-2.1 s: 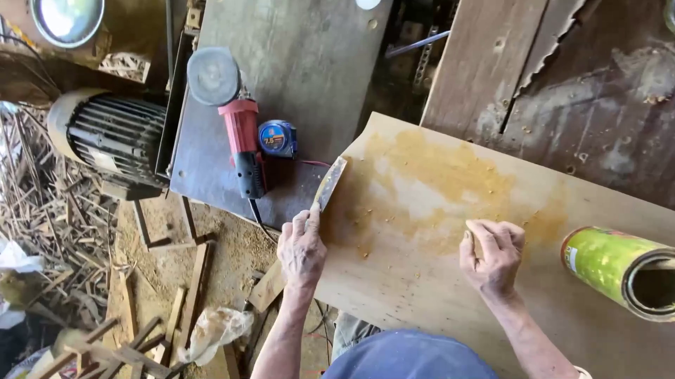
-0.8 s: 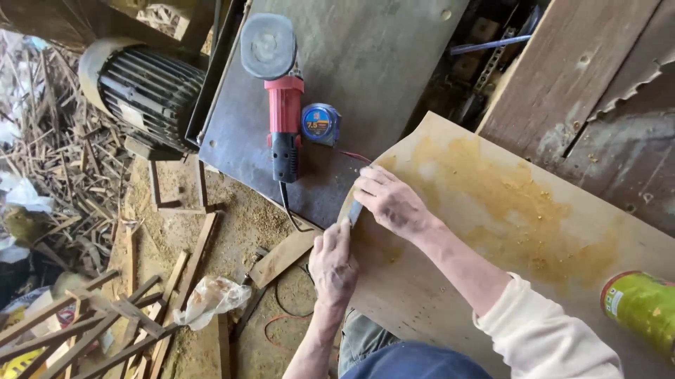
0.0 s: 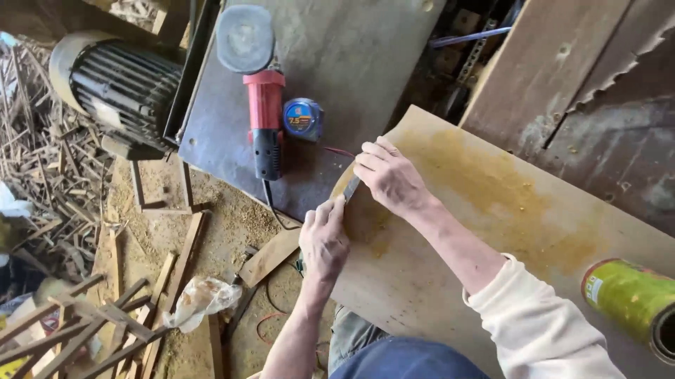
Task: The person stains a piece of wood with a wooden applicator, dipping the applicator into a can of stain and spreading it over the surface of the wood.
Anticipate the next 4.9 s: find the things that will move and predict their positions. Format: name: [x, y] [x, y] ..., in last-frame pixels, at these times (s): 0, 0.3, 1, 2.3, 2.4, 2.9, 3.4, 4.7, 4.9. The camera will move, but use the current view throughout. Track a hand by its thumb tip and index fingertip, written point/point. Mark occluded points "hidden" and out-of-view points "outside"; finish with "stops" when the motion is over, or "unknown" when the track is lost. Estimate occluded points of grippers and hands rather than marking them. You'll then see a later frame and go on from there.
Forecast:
flat dark metal scraper blade: [351, 187] [399, 207] [410, 232] [455, 201] [452, 208] [408, 256] [357, 229] [437, 275] [449, 223]
left hand: [331, 218]/[342, 198] [370, 235]/[387, 213] [402, 238]/[426, 231] [461, 203]/[477, 205] [459, 211]/[472, 213] [404, 257]/[424, 260] [334, 263]/[343, 246] [427, 275]/[441, 282] [431, 225]/[456, 229]
right hand: [359, 166]/[355, 165] [421, 193]/[412, 190] [469, 237]/[460, 228] [513, 233]/[510, 224] [508, 242]/[505, 234] [464, 280]/[458, 268] [367, 212]/[364, 211] [493, 316]/[493, 305] [529, 346]/[549, 338]

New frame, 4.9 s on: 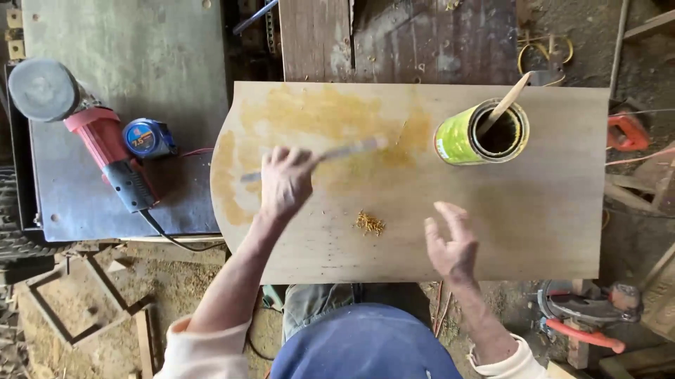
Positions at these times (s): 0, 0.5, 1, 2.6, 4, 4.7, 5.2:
flat dark metal scraper blade: [314, 159] [351, 156] [359, 124] [332, 286] [354, 122] stops
green can of stain: [482, 134] [482, 134] [489, 159] [351, 286] [466, 226] [372, 246] [370, 246]
wooden applicator stick: [505, 103] [505, 103] [502, 131] hidden [453, 236] hidden hidden
left hand: [302, 168]/[323, 160] [345, 164]/[355, 163] [348, 134]/[364, 124] [325, 287]/[339, 288] [344, 301]/[340, 256] [333, 272]/[335, 267] [347, 272]/[350, 257]
right hand: [430, 221]/[436, 204] [439, 174]/[517, 143] [448, 162]/[505, 120] [338, 301]/[363, 267] [437, 259]/[485, 214] [367, 258]/[369, 233] [364, 257]/[367, 229]

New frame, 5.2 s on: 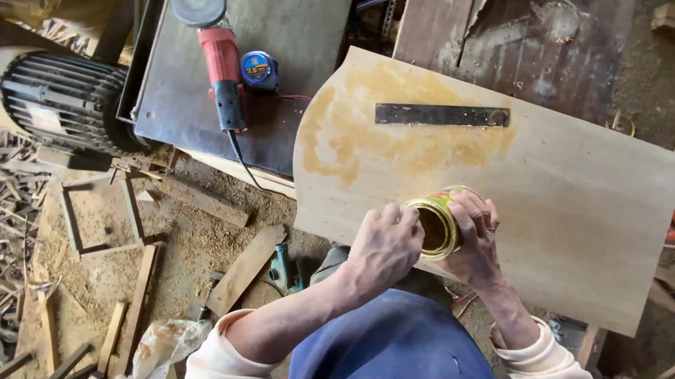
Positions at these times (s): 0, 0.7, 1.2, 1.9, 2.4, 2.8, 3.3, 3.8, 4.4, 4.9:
green can of stain: [440, 222] [456, 217] [500, 198] [499, 196] [498, 178] [493, 172] [496, 168] [492, 169] [497, 170] [500, 171]
wooden applicator stick: hidden [430, 222] [361, 235] [352, 239] [376, 252] [361, 254] [366, 239] [387, 235] [382, 228] [355, 258]
left hand: [408, 241]/[413, 229] [393, 234]/[398, 227] [344, 257]/[348, 242] [335, 263]/[344, 248] [359, 274]/[368, 258] [355, 287]/[357, 270] [361, 270]/[361, 254] [377, 265]/[378, 245] [374, 254]/[379, 240] [352, 295]/[348, 278]
right hand: [424, 235]/[446, 202] [435, 236]/[482, 197] [466, 219]/[517, 188] [464, 215]/[492, 190] [467, 202]/[499, 170] [484, 199]/[496, 158] [470, 211]/[489, 156] [468, 210]/[493, 154] [526, 171]/[493, 151] [470, 202]/[493, 150]

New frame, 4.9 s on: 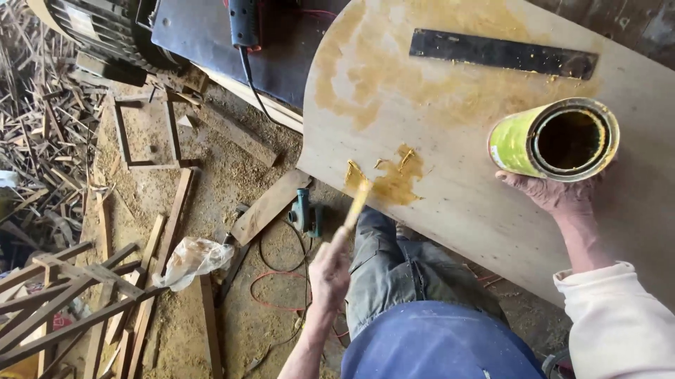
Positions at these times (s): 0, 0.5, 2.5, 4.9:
wooden applicator stick: [354, 211] [340, 186] [416, 203] [330, 150]
left hand: [343, 247]/[343, 230] [332, 221]/[330, 202] [390, 230]/[396, 211] [324, 189]/[323, 169]
right hand: [504, 172]/[554, 112] [504, 181]/[554, 123] [515, 178]/[535, 129] [535, 167]/[554, 112]

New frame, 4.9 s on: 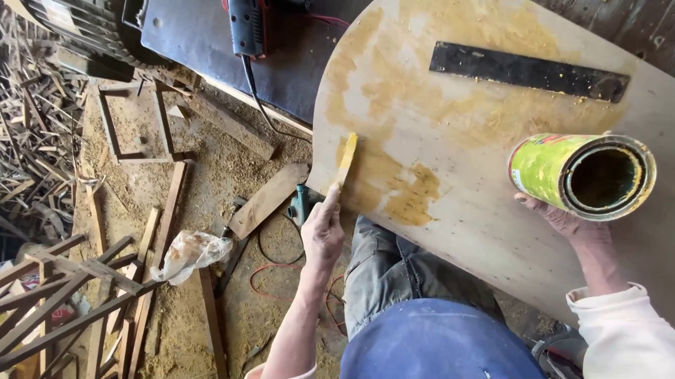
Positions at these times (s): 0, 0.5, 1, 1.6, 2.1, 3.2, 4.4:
wooden applicator stick: [343, 168] [358, 183] [383, 218] [377, 234] [375, 240] [376, 237] [406, 238]
left hand: [336, 208]/[335, 190] [345, 220]/[346, 201] [368, 254]/[370, 235] [364, 272]/[370, 256] [357, 274]/[364, 262] [363, 270]/[364, 255] [387, 268]/[391, 251]
right hand: [556, 193]/[578, 137] [607, 164]/[590, 138] [524, 207]/[560, 145] [519, 205]/[565, 147] [521, 200]/[576, 150] stops

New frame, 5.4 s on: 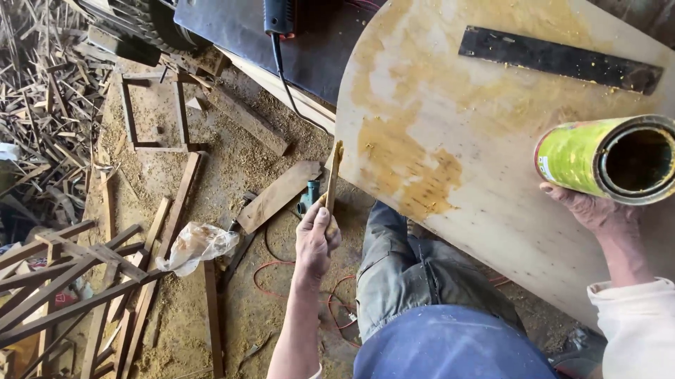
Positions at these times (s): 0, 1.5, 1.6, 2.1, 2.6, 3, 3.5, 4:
wooden applicator stick: [332, 179] [338, 132] [336, 130] [338, 144] [333, 141] [340, 144] [348, 157] [363, 151]
left hand: [327, 211]/[331, 196] [318, 164]/[323, 145] [314, 165]/[321, 145] [308, 175]/[318, 155] [303, 174]/[316, 157] [317, 174]/[325, 157] [319, 184]/[329, 166] [331, 175]/[342, 160]
right hand: [543, 192]/[596, 140] [547, 190]/[604, 133] [545, 186]/[625, 135] [541, 192]/[615, 140] [540, 193]/[611, 144] stops

